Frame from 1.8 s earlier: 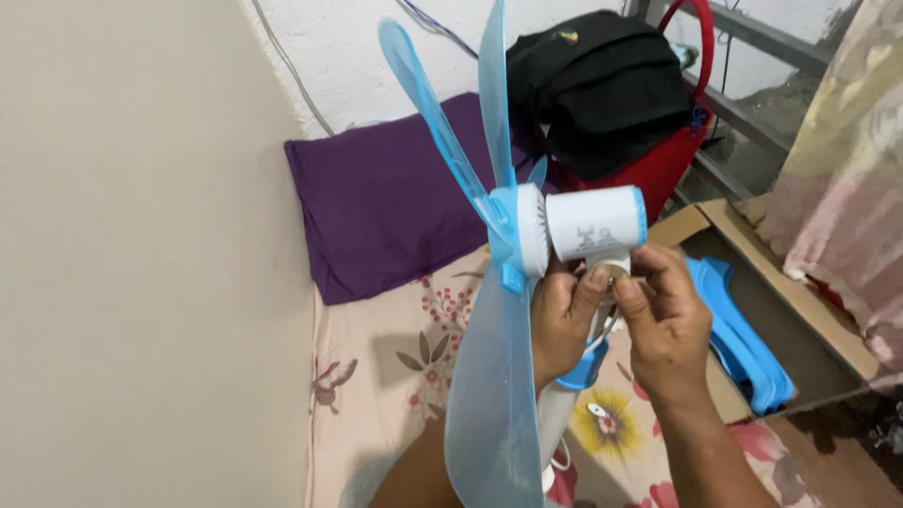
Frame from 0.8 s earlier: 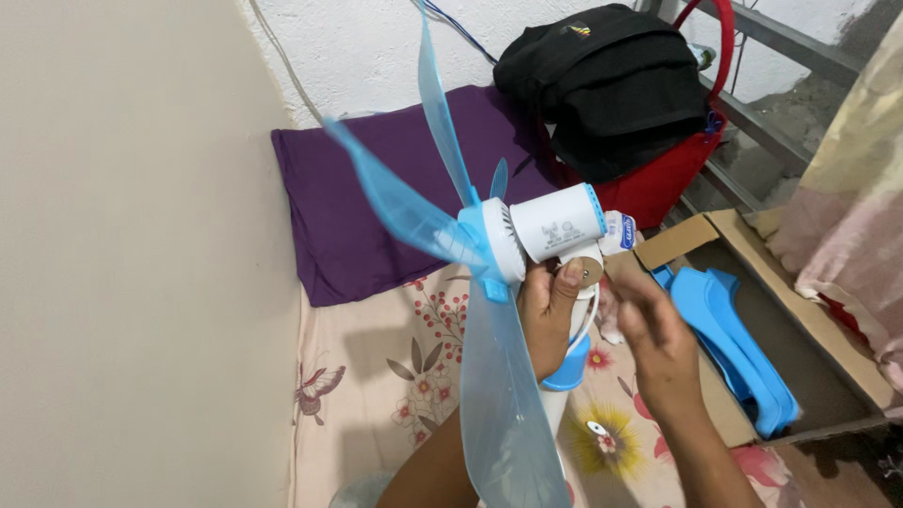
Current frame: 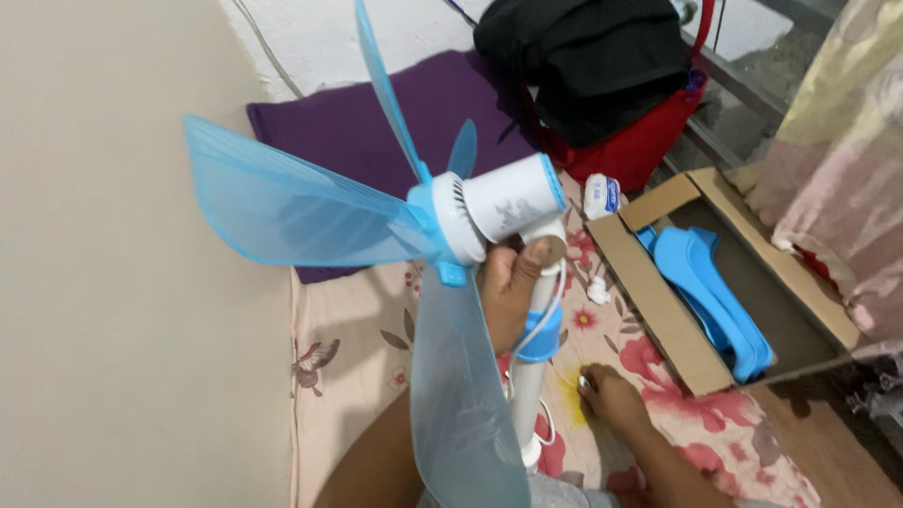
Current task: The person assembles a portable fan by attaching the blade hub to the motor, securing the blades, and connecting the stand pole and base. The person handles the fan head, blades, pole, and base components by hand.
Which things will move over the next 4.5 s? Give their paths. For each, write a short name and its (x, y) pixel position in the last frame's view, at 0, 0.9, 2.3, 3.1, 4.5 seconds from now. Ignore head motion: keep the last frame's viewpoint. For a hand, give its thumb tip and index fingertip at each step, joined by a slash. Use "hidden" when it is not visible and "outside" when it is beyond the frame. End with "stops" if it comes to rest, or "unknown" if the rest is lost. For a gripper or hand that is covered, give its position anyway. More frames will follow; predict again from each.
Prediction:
blue and white fan with pole: (466, 219) (462, 229) (472, 241) (484, 233) (494, 229)
small white wing nut: (583, 381) (570, 363) (568, 375) (589, 324) (588, 293)
left hand: (541, 244)/(546, 265) (534, 256)/(547, 268) (551, 270)/(553, 288) (559, 262)/(561, 281) (562, 257)/(580, 270)
right hand: (580, 389)/(586, 375) (572, 365)/(575, 356) (566, 376)/(569, 368) (603, 338)/(592, 318) (604, 307)/(606, 288)

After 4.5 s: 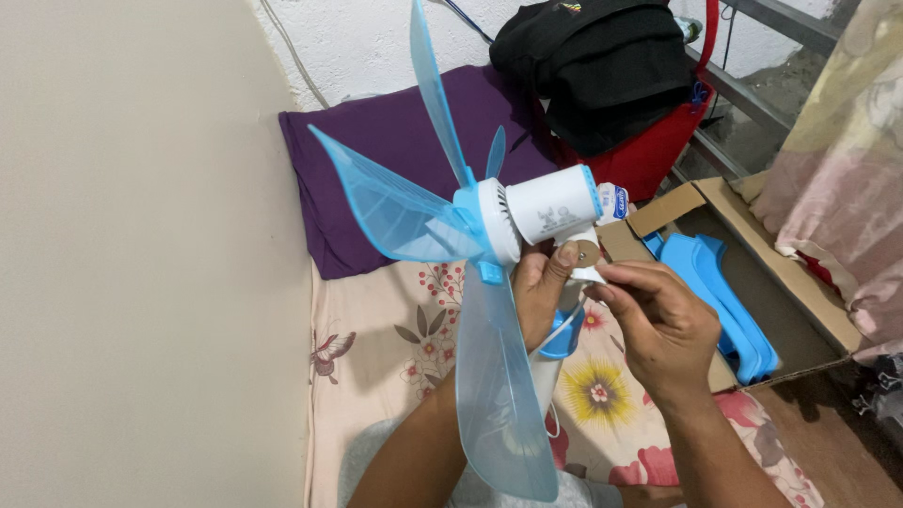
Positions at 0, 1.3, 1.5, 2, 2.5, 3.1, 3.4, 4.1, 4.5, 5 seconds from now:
blue and white fan with pole: (505, 220) (523, 232) (525, 233) (514, 239) (523, 237) (529, 240) (532, 248) (549, 226) (523, 167) (548, 395)
small white wing nut: (588, 275) (595, 284) (597, 286) (597, 293) (604, 287) (609, 285) (614, 293) (633, 263) (622, 138) (612, 392)
left hand: (566, 244)/(584, 260) (578, 259)/(586, 260) (580, 262)/(585, 254) (570, 271)/(581, 280) (584, 275)/(589, 280) (601, 278)/(609, 303) (596, 294)/(586, 311) (618, 258)/(614, 284) (597, 157)/(595, 149) (592, 402)/(595, 383)
right hand: (603, 289)/(604, 271) (605, 298)/(612, 281) (609, 301)/(617, 282) (613, 305)/(617, 287) (622, 303)/(624, 285) (617, 302)/(628, 284) (626, 312)/(631, 294) (633, 284)/(646, 236) (629, 158)/(612, 123) (625, 402)/(613, 376)

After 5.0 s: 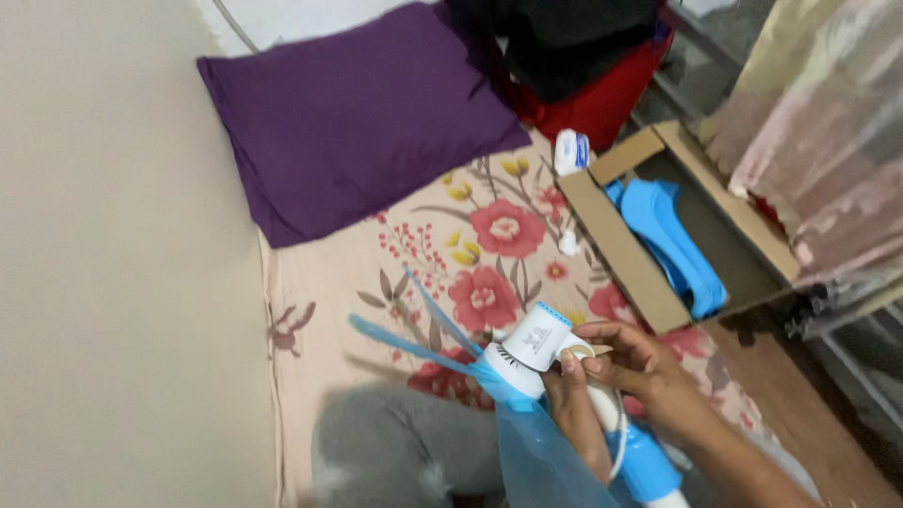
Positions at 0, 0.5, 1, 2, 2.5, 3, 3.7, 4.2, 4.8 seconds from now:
blue and white fan with pole: (516, 363) (523, 384) (530, 380) (527, 346) (524, 333) (522, 332) (528, 326) (540, 274) (524, 308)
small white wing nut: (580, 354) (583, 391) (593, 387) hidden hidden hidden hidden hidden hidden
left hand: (561, 366)/(563, 345) (557, 386)/(562, 366) (569, 380)/(564, 357) (572, 353)/(581, 347) (561, 343)/(570, 348) (557, 348)/(558, 350) (561, 340)/(565, 344) (548, 305)/(571, 312) (525, 326)/(541, 327)
right hand: (594, 364)/(581, 337) (608, 418)/(598, 385) (603, 409)/(601, 375) (615, 360)/(614, 355) (578, 352)/(562, 352) (577, 359)/(564, 353) (591, 355)/(572, 351) (609, 343)/(592, 313) (558, 339)/(552, 321)

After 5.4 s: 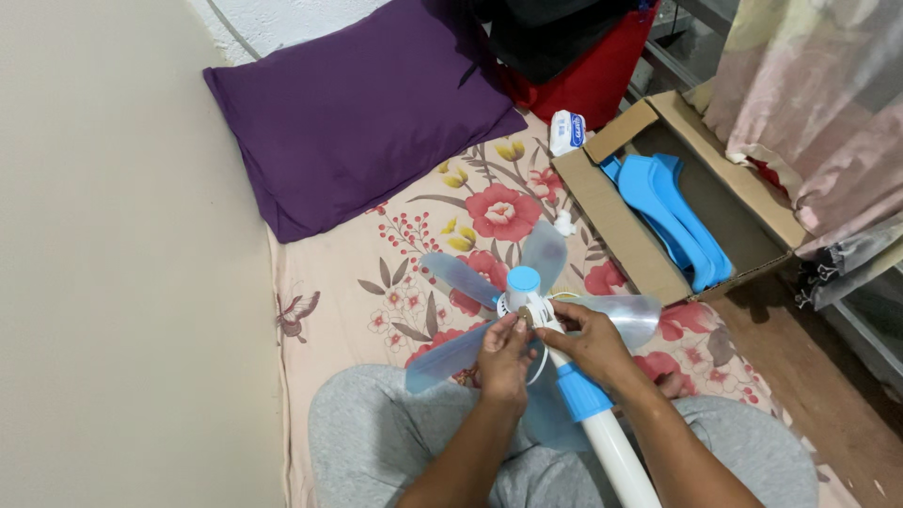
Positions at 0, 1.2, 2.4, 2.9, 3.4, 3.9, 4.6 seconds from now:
blue and white fan with pole: (519, 299) (515, 306) (510, 288) (518, 282) (522, 276) (526, 285) (526, 287)
left hand: (521, 326)/(515, 317) (514, 328)/(510, 325) (513, 309)/(542, 301) (533, 291)/(549, 291) (547, 293)/(557, 298) (542, 303)/(555, 306) (534, 320)/(533, 316)
right hand: (540, 335)/(543, 307) (530, 326)/(548, 318) (518, 324)/(549, 311) (545, 304)/(561, 302) (561, 311)/(556, 305) (561, 317)/(573, 321) (557, 314)/(572, 318)

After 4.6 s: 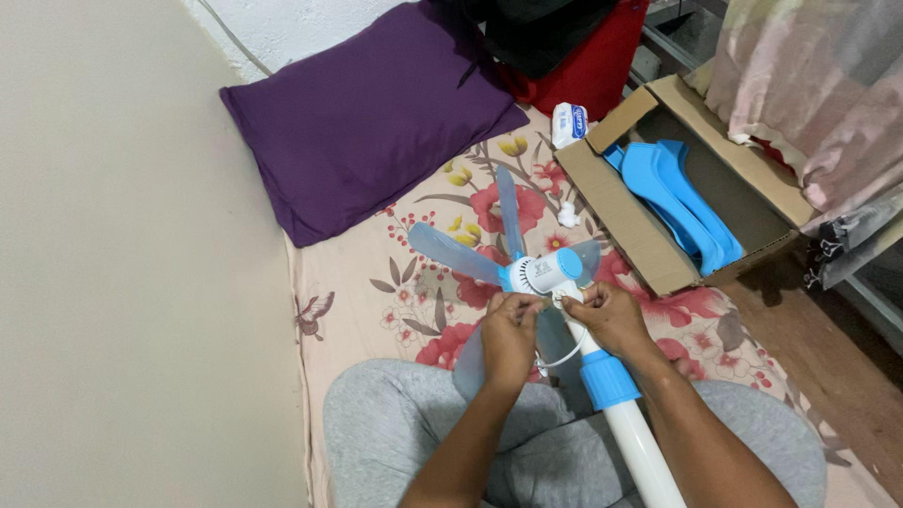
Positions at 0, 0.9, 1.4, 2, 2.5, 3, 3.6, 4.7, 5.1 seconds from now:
blue and white fan with pole: (531, 277) (528, 282) (537, 284) (534, 291) (536, 289) (535, 295) (506, 332) (541, 348) (529, 345)
left hand: (538, 308)/(537, 305) (547, 312)/(549, 300) (540, 303)/(536, 298) (536, 313)/(539, 304) (537, 313)/(539, 299) (532, 313)/(533, 301) (519, 325)/(536, 290) (562, 330)/(549, 290) (550, 320)/(539, 298)
right hand: (564, 303)/(579, 307) (559, 305)/(578, 304) (553, 306)/(578, 306) (550, 311)/(569, 307) (552, 311)/(567, 306) (557, 304)/(559, 304) (541, 320)/(535, 313) (565, 333)/(558, 312) (555, 321)/(545, 304)

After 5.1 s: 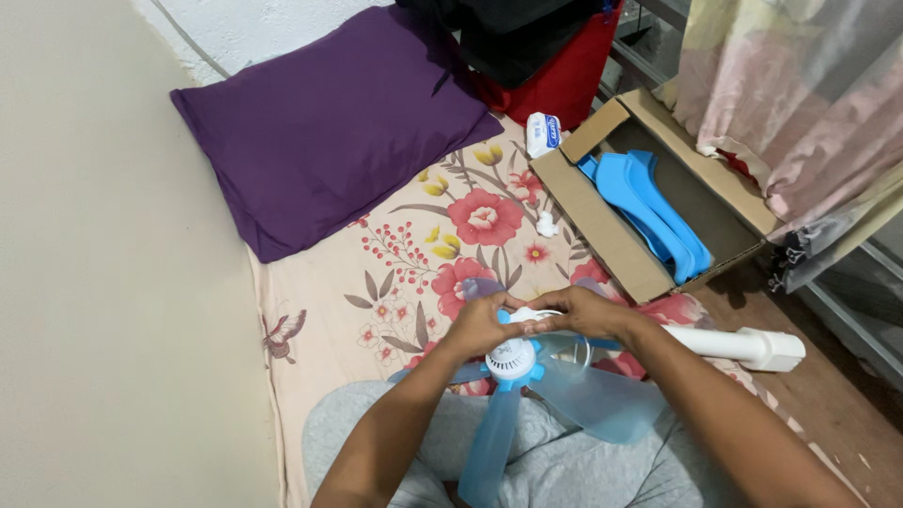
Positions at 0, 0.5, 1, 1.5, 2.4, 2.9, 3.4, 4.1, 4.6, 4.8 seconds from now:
blue and white fan with pole: (511, 356) (509, 367) (506, 345) (516, 320) (512, 353) (550, 345) (543, 345) stops
small white wing nut: hidden hidden hidden hidden hidden (684, 249) (498, 292) stops
left hand: (531, 329)/(520, 307) (532, 320)/(525, 316) (527, 296)/(515, 303) (498, 261)/(508, 270) (457, 324)/(466, 322) (501, 314)/(501, 316) (499, 310)/(502, 315) stops
right hand: (536, 331)/(525, 313) (545, 323)/(531, 319) (539, 300)/(527, 291) (518, 262)/(510, 259) (536, 379)/(537, 368) (693, 257)/(695, 250) (502, 295)/(497, 290) (509, 302)/(506, 300) stops

